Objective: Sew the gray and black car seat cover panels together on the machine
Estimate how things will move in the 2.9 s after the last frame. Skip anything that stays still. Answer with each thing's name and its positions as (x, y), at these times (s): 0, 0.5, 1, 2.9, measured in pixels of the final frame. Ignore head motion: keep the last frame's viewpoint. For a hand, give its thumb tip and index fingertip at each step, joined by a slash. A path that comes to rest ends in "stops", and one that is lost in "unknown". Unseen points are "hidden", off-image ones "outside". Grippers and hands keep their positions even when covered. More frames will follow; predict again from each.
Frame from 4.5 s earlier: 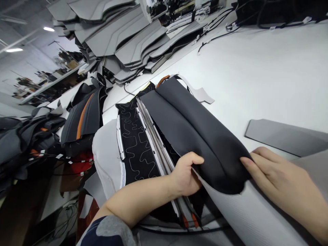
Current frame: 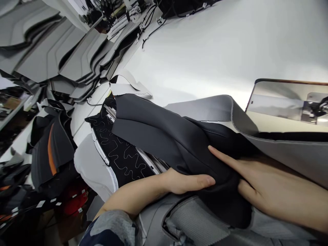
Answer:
gray and black car seat cover: (184, 167) (185, 167) (182, 168) (187, 129)
left hand: (216, 182)/(224, 171) (208, 184)/(215, 167) unknown

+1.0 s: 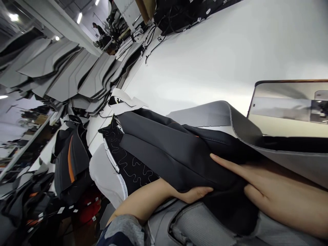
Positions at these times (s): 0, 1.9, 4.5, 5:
gray and black car seat cover: (187, 174) (189, 136) (206, 119) (209, 120)
right hand: (246, 180)/(215, 154) outside/(275, 116) outside/(307, 127) outside/(313, 138)

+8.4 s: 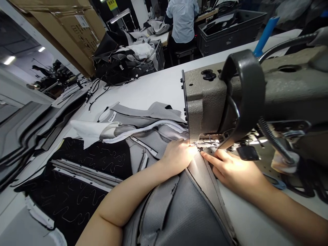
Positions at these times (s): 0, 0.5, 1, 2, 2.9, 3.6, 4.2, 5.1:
gray and black car seat cover: (134, 171) (134, 171) (133, 165) (134, 153) (132, 173) (134, 162) (130, 166) (116, 196)
left hand: (192, 151)/(192, 153) (192, 151)/(191, 152) (193, 147)/(195, 147) unknown
right hand: (215, 163)/(203, 152) (217, 165)/(204, 154) (217, 164)/(205, 154) (212, 165)/(201, 156) (213, 221)/(201, 194) (212, 200)/(200, 185) (210, 197)/(201, 185) outside/(190, 232)

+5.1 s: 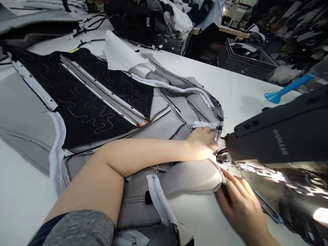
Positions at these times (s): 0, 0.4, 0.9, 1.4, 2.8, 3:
gray and black car seat cover: (141, 130) (143, 131) (141, 130) (139, 129) (151, 128) (151, 128)
left hand: (210, 150)/(209, 150) (211, 152)/(210, 151) (213, 154)/(207, 149) (211, 152)/(207, 148) (211, 160)/(207, 158) (211, 161)/(207, 159)
right hand: (218, 187)/(215, 172) (217, 188)/(214, 174) (221, 188)/(217, 173) (232, 167)/(222, 162) (224, 147)/(223, 145) (224, 147)/(222, 145)

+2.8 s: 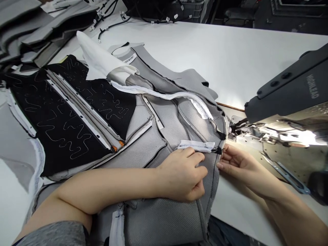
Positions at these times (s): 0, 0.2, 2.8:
gray and black car seat cover: (126, 147) (125, 147) (129, 110)
left hand: (200, 180)/(197, 175) (200, 181)/(198, 176) (113, 110)/(108, 112)
right hand: (217, 163)/(218, 157) (216, 163)/(217, 158) (179, 100)/(185, 91)

